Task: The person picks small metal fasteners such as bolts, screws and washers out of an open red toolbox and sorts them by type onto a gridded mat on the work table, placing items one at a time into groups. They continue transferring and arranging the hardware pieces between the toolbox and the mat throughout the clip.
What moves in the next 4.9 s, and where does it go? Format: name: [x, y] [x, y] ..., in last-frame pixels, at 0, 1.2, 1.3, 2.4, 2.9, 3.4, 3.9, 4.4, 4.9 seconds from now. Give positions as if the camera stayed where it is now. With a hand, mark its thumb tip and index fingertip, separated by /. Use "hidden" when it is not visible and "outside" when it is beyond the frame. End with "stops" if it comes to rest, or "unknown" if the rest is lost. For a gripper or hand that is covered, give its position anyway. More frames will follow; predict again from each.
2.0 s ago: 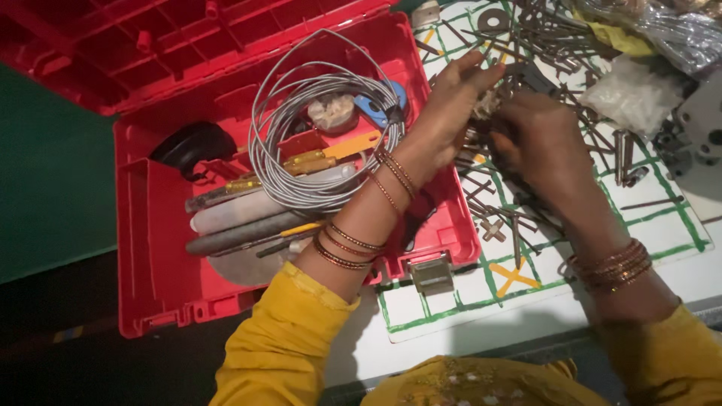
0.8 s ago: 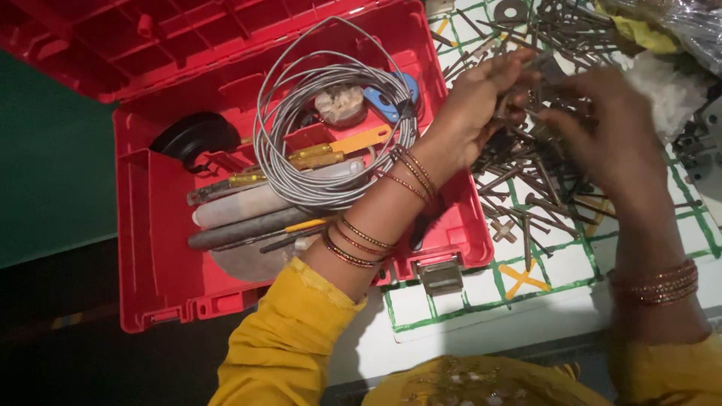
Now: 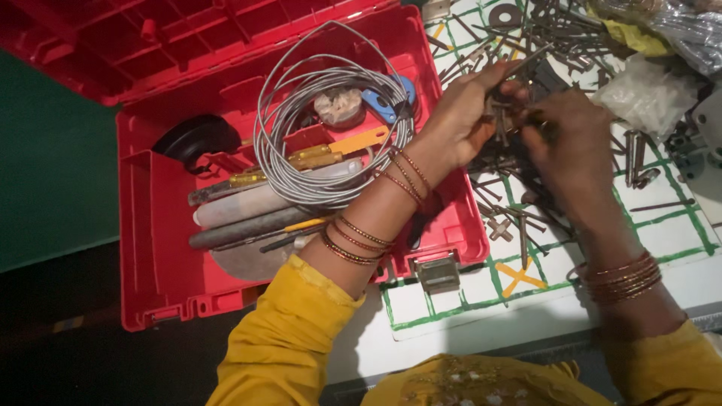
bunch of long steel bolts: [500, 111] [507, 133] [510, 131] [495, 120] [497, 101] [492, 103] [502, 111] [498, 112] [505, 128]
left hand: [497, 65]/[519, 68] [526, 94]/[529, 107] [527, 104]/[530, 118] [544, 74]/[523, 94] [490, 56]/[524, 80] [496, 58]/[509, 72] [495, 61]/[517, 71] [500, 64]/[525, 80] [511, 85]/[522, 91]
right hand: [524, 130]/[526, 117] [467, 177]/[503, 58] [471, 170]/[500, 64] [528, 118]/[547, 40] [501, 164]/[512, 110] [500, 146]/[502, 125] [529, 98]/[527, 75] [503, 101]/[509, 29] [493, 195]/[473, 71]

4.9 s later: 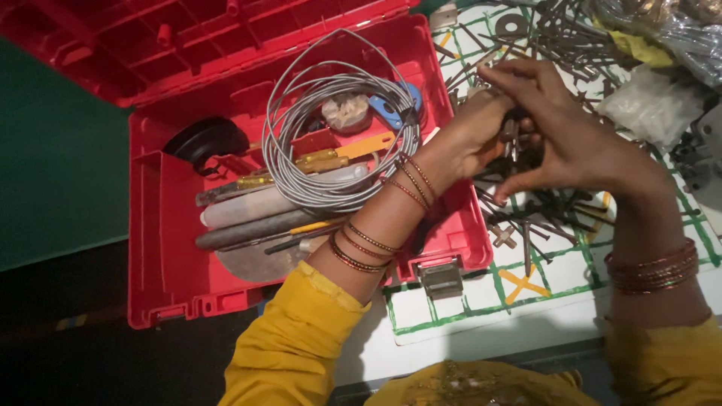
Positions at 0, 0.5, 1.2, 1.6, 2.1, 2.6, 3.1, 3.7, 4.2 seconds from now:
bunch of long steel bolts: [511, 133] [502, 136] [511, 132] [494, 130] [346, 143] [131, 177] [117, 172] hidden hidden
left hand: [518, 91]/[529, 97] [511, 95]/[518, 104] [524, 95]/[537, 94] [507, 92]/[517, 86] [366, 96]/[374, 97] [159, 178]/[164, 156] [132, 184]/[116, 166] [131, 183]/[110, 159] [297, 103]/[299, 77]
right hand: [498, 198]/[482, 75] [499, 191]/[478, 75] [490, 164]/[489, 81] [485, 164]/[472, 77] [350, 171]/[312, 81] [171, 209]/[111, 164] [179, 208]/[116, 175] [179, 213]/[140, 178] [338, 139]/[308, 76]

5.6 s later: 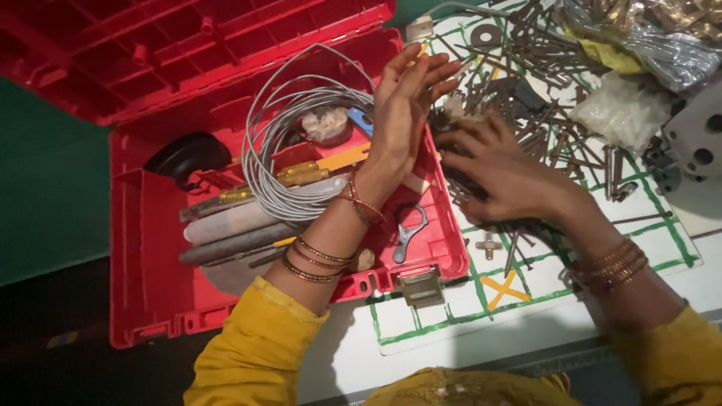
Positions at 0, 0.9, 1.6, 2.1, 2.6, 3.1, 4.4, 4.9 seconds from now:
bunch of dark rusty screws: hidden hidden hidden [506, 137] [494, 140] [499, 121] [480, 115] [493, 121]
left hand: [419, 60]/[420, 45] [421, 65]/[421, 48] [483, 107]/[484, 70] [534, 83]/[537, 60] [493, 87]/[513, 111] [482, 93]/[507, 102] [482, 94]/[485, 94] [510, 130]/[520, 126]
right hand: [463, 210]/[437, 158] [457, 196]/[455, 142] [465, 153]/[448, 113] [523, 95]/[504, 94] [493, 82]/[487, 68] [519, 76]/[535, 45] [483, 122]/[479, 54] [483, 169]/[484, 75]

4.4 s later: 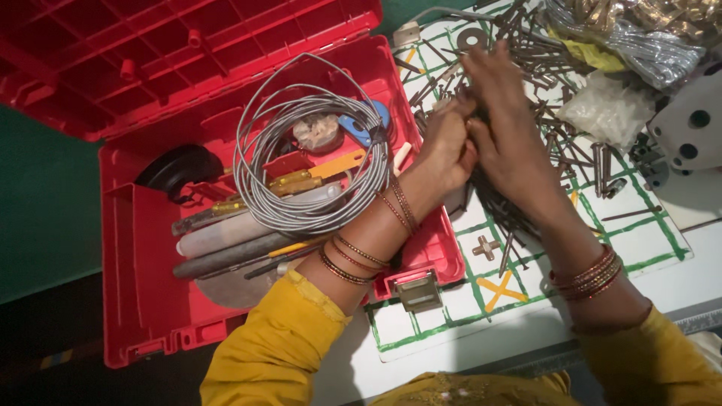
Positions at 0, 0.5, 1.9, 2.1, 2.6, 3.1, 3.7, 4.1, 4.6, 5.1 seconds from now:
bunch of dark rusty screws: [470, 115] [483, 122] [480, 137] [477, 139] [484, 138] [486, 136] [480, 125] [474, 110] [512, 98] [504, 98]
left hand: [472, 95]/[475, 95] [501, 130]/[511, 125] [489, 115]/[494, 111] [480, 107]/[485, 104] [480, 100]/[495, 109] [490, 102]/[507, 107] [470, 101]/[486, 94] [480, 90]/[478, 67] [536, 109]/[527, 50] [537, 124]/[509, 60]
right hand: [474, 123]/[466, 57] [475, 170]/[473, 77] [488, 180]/[493, 149] [490, 169]/[488, 145] [508, 126]/[510, 102] [496, 105]/[501, 78] [497, 114]/[510, 92] [544, 112]/[499, 103] [529, 109]/[508, 92] [539, 109]/[511, 96]

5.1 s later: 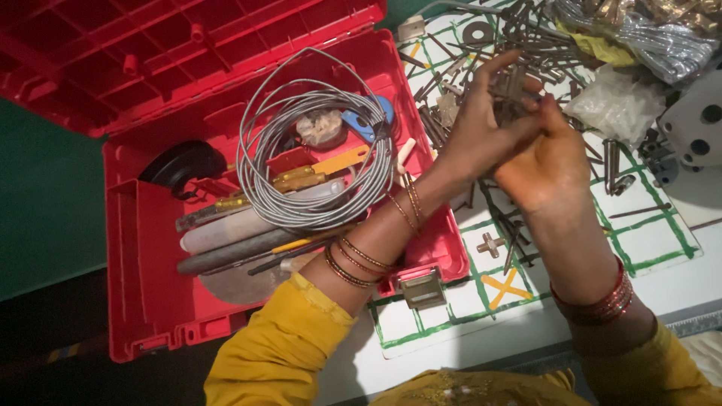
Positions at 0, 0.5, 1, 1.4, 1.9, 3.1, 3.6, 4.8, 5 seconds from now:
bunch of dark rusty screws: [511, 92] [490, 120] [520, 91] [486, 111] [497, 130] [534, 106] [557, 116] [472, 111] [421, 113]
left hand: [546, 119]/[518, 53] [483, 79]/[497, 80] [543, 87]/[540, 73] [477, 54]/[486, 57] [473, 88]/[505, 97] [559, 119]/[550, 70] [583, 166]/[592, 83] [466, 72]/[478, 63] [424, 80]/[435, 83]
right hand: [548, 103]/[519, 90] [544, 95]/[503, 96] [527, 121]/[492, 100] [594, 100]/[570, 85] [531, 80]/[506, 59] [545, 111]/[522, 96] [544, 108]/[525, 99] [536, 85]/[484, 90] [465, 86]/[432, 93]

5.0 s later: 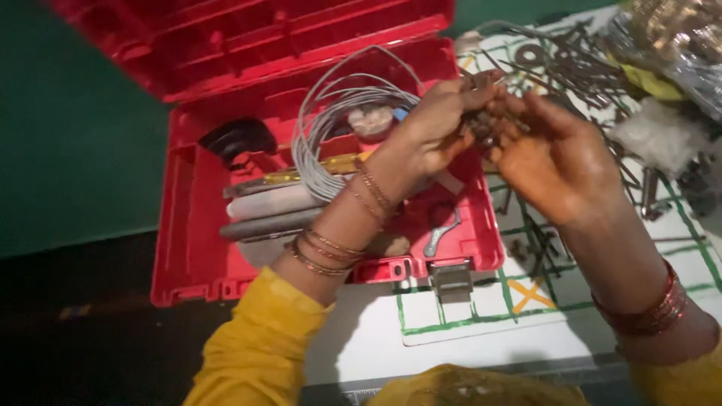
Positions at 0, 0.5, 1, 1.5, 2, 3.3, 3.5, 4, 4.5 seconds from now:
bunch of dark rusty screws: [483, 117] [293, 150] [153, 169] [178, 176] hidden hidden hidden hidden hidden
small clear packet of metal parts: [500, 131] [500, 131] [500, 131] [500, 131] [500, 131] [500, 131] [500, 131] [500, 131] [494, 102]
left hand: [491, 88]/[500, 92] [308, 153]/[311, 140] [177, 174]/[179, 156] [186, 173]/[151, 142] [264, 131]/[272, 104] [506, 86]/[499, 61] [500, 78]/[495, 57] [522, 105]/[517, 75] [505, 94]/[509, 78]
right hand: [535, 93]/[503, 97] [312, 137]/[299, 147] [139, 144]/[142, 158] [159, 146]/[163, 165] [263, 88]/[253, 84] [531, 195]/[540, 149] [526, 185]/[537, 148] [525, 141]/[529, 131] [519, 153]/[506, 123]

